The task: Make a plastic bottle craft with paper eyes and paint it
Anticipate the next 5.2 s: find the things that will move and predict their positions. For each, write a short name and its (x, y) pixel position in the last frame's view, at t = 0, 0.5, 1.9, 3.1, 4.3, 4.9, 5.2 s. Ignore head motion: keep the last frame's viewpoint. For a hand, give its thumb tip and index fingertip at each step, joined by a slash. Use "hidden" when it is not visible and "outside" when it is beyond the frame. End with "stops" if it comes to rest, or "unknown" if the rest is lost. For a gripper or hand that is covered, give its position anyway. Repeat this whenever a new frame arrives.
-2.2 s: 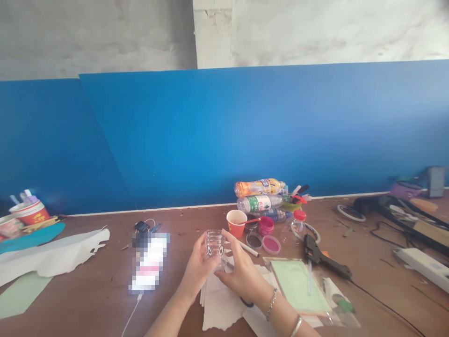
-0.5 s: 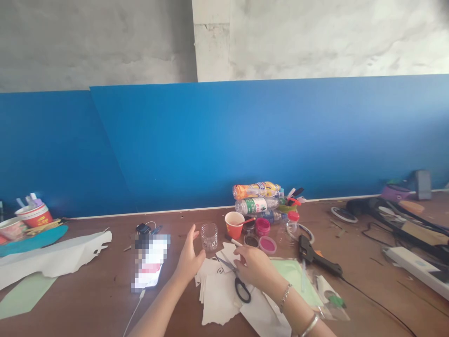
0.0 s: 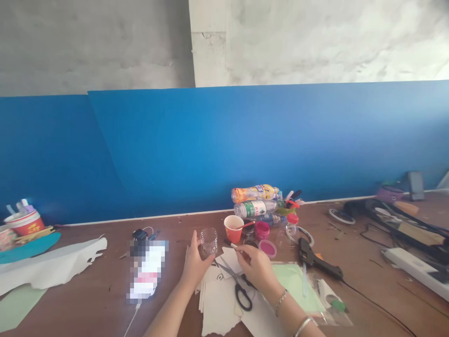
red paintbrush: (246, 226) (246, 226) (243, 213) (276, 206) (274, 211) (278, 213) (279, 212)
left hand: (212, 254)/(194, 231) (209, 251)/(200, 237) (213, 255)/(202, 238) stops
right hand: (240, 252)/(234, 251) (239, 257)/(234, 256) (241, 212)/(240, 221) (272, 203)/(269, 210) (277, 206)/(273, 217) stops

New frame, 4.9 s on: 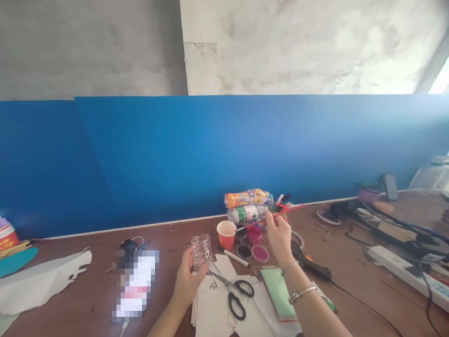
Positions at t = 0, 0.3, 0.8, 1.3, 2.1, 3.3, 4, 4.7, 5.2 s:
clear cut plastic bottle with paper eyes: (201, 253) (202, 253) (204, 254) (204, 256) (231, 261) (232, 249) (232, 250) (232, 249) (231, 246)
red paintbrush: (269, 217) (270, 217) (276, 210) (276, 214) (272, 217) (273, 216) (270, 218) (272, 217) (272, 214)
left hand: (206, 262)/(197, 248) (206, 262)/(197, 248) (207, 265)/(198, 251) (208, 267)/(199, 252) (228, 281)/(231, 252) (230, 263)/(232, 239) (231, 264)/(233, 240) (231, 263)/(233, 240) (232, 257)/(230, 235)
right hand: (268, 211)/(265, 221) (267, 211)/(264, 221) (270, 205)/(265, 214) (262, 213)/(261, 217) (261, 218)/(262, 221) (264, 218)/(262, 220) (261, 212)/(260, 220) (264, 214)/(263, 220) (266, 212)/(264, 214)

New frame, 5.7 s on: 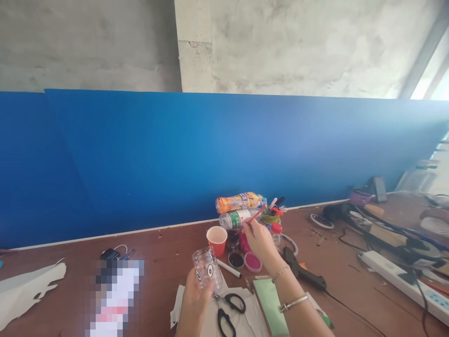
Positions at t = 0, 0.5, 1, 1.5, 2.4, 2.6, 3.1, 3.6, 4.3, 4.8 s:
clear cut plastic bottle with paper eyes: (207, 269) (208, 272) (208, 272) (207, 271) (192, 260) (192, 260) (197, 262) (199, 264) (201, 267) (202, 269)
red paintbrush: (250, 222) (248, 223) (251, 221) (254, 220) (259, 218) (259, 218) (260, 219) (281, 215) (253, 247) (247, 251)
left hand: (211, 276)/(205, 263) (212, 279)/(205, 266) (212, 278)/(204, 265) (211, 277)/(205, 264) (195, 266)/(189, 254) (196, 268)/(189, 256) (201, 270)/(194, 258) (201, 271)/(195, 255) (203, 279)/(196, 263) (205, 281)/(198, 264)
right hand: (245, 223)/(243, 227) (244, 225)/(242, 228) (248, 222)/(245, 226) (250, 221)/(248, 225) (253, 218)/(251, 222) (253, 218)/(251, 225) (252, 220)/(251, 224) (266, 213)/(265, 219) (253, 241)/(250, 246) (248, 246)/(244, 250)

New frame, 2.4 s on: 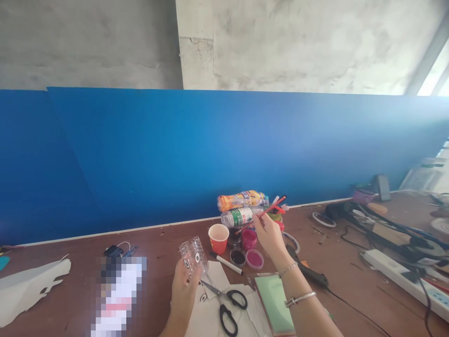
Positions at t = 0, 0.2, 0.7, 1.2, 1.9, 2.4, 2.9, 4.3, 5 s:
clear cut plastic bottle with paper eyes: (194, 257) (194, 257) (200, 259) (202, 261) (203, 264) stops
red paintbrush: (261, 216) (262, 216) (262, 217) (283, 213) (255, 245) (250, 249) stops
left hand: (198, 263)/(191, 251) (198, 264)/(191, 253) (204, 267)/(196, 255) (203, 268)/(197, 252) (205, 276)/(198, 260) stops
right hand: (255, 216)/(253, 221) (255, 216)/(253, 223) (254, 219)/(253, 222) (269, 211)/(267, 217) (256, 239)/(252, 244) (250, 244)/(246, 247) stops

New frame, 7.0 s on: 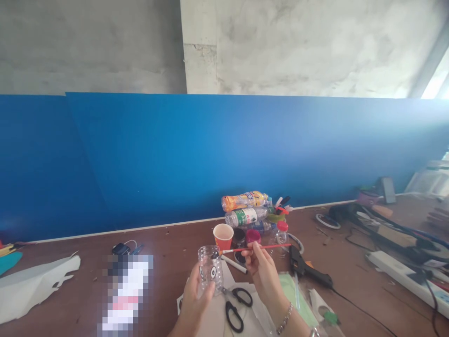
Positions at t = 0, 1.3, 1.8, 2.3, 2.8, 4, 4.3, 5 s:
left hand: (211, 280)/(207, 258) (211, 281)/(205, 258) (211, 281)/(207, 258) (211, 274)/(200, 258) (213, 274)/(197, 260) (213, 277)/(201, 260) (213, 278)/(204, 259) (211, 281)/(207, 259)

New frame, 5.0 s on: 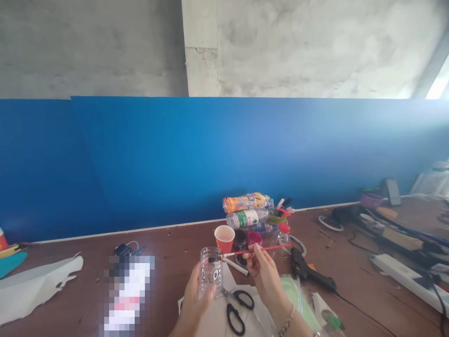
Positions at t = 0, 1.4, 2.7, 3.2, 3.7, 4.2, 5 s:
red paintbrush: (253, 251) (257, 249) (254, 250) (256, 250) (299, 243) (255, 225) (270, 225)
left hand: (213, 282)/(208, 260) (208, 284)/(213, 265) (204, 277)/(208, 260) (202, 276)/(207, 262) (201, 275)/(209, 265) (203, 279)/(212, 267) (202, 272)/(213, 267)
right hand: (254, 246)/(251, 249) (256, 245)/(253, 248) (252, 247)/(249, 250) (253, 247)/(250, 250) (272, 233)/(268, 235) (247, 230)/(246, 238) (258, 225)/(255, 232)

